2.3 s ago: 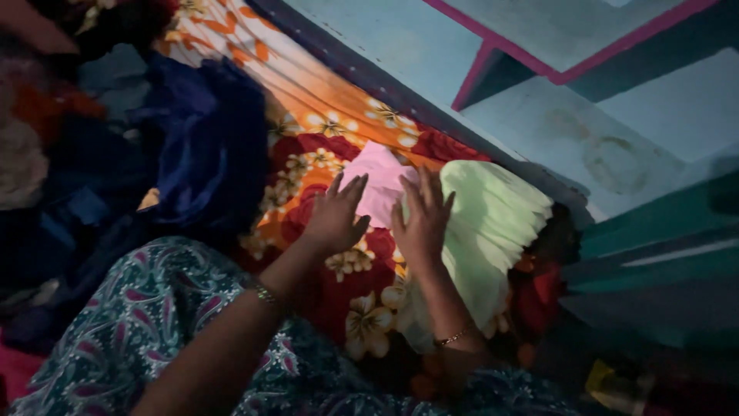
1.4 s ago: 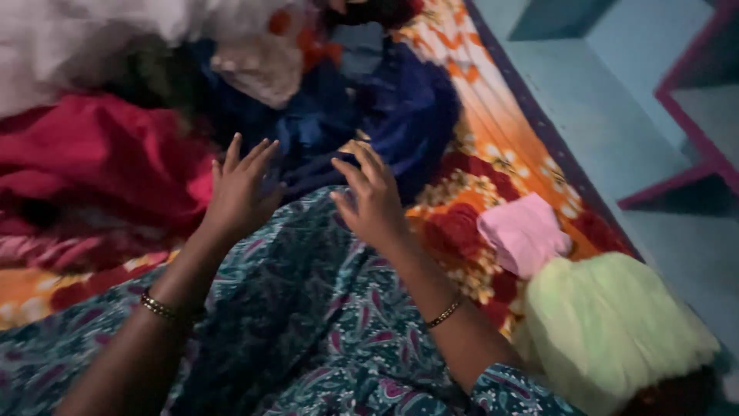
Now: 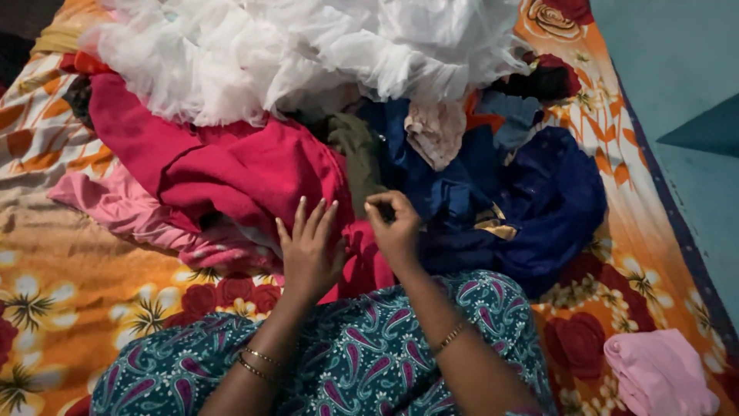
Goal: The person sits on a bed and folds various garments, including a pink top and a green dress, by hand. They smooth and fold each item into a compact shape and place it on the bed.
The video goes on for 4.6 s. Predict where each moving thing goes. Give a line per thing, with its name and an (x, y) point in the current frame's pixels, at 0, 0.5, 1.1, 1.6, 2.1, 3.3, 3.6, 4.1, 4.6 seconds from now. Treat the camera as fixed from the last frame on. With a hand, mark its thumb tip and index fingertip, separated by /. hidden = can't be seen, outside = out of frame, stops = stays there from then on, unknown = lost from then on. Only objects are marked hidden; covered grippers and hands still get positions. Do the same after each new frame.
olive green underwear: (358, 159) (377, 267) (364, 278) (367, 291) (373, 295) (343, 261) (354, 281) (468, 287) (656, 307)
left hand: (344, 242)/(334, 202) (348, 258)/(349, 227) (331, 267)/(343, 253) (306, 263)/(313, 235) (288, 233)/(300, 228) (312, 246)/(324, 225) (307, 254)/(323, 236) (403, 291)/(404, 245) (585, 279)/(586, 252)
right hand: (368, 206)/(373, 200) (420, 303)/(417, 286) (365, 289)/(422, 208) (414, 265)/(408, 248) (442, 222)/(449, 226) (370, 256)/(386, 210) (400, 275)/(379, 246) (522, 282)/(498, 258) (657, 345)/(654, 310)

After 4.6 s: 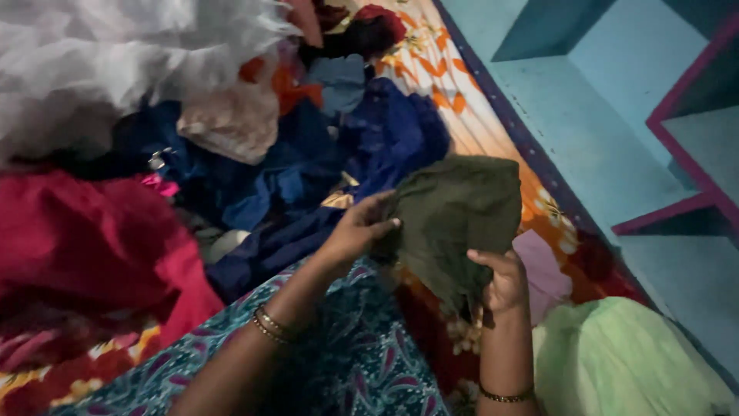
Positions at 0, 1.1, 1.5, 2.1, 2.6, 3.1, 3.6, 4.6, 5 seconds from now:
olive green underwear: (456, 225) (496, 184) (496, 174) stops
large royal blue dress: (395, 136) (416, 141) (408, 134) (338, 156) (63, 238) outside outside outside outside
small navy garment: (271, 248) (271, 248) (271, 248) hidden hidden (155, 311) (101, 289) (142, 287) (139, 278)
left hand: (397, 223)/(398, 195) (441, 193)/(442, 158) (387, 174)/(385, 128) (260, 210)/(262, 172) outside outside outside (95, 315)/(85, 301) (50, 315)/(29, 307)
right hand: (476, 256)/(470, 225) (481, 217)/(491, 212) (475, 214)/(491, 215) (374, 211)/(404, 184) (227, 312)/(216, 245) (207, 292)/(194, 270) (162, 281)/(141, 268) (237, 278)/(197, 249) (272, 219)/(265, 209)

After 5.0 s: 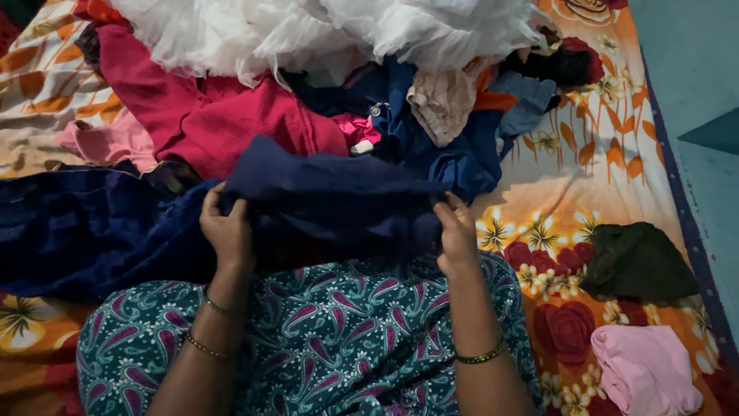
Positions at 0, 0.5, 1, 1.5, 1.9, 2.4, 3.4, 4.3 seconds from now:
small navy garment: (335, 202) (342, 206) (342, 230) (350, 224) (352, 221) (321, 217) (342, 232) (325, 245)
left hand: (242, 196)/(232, 182) (274, 199)/(227, 160) (313, 229)/(313, 206) (278, 201)/(265, 190) (364, 261)/(336, 201) (288, 208)/(288, 199) (297, 204)/(303, 204) (282, 208)/(297, 201)
right hand: (435, 203)/(432, 192) (430, 202)/(441, 169) (382, 226)/(394, 181) (424, 207)/(411, 198) (398, 217)/(388, 183) (348, 249)/(358, 200) (384, 222)/(378, 202) (361, 263)/(370, 212)

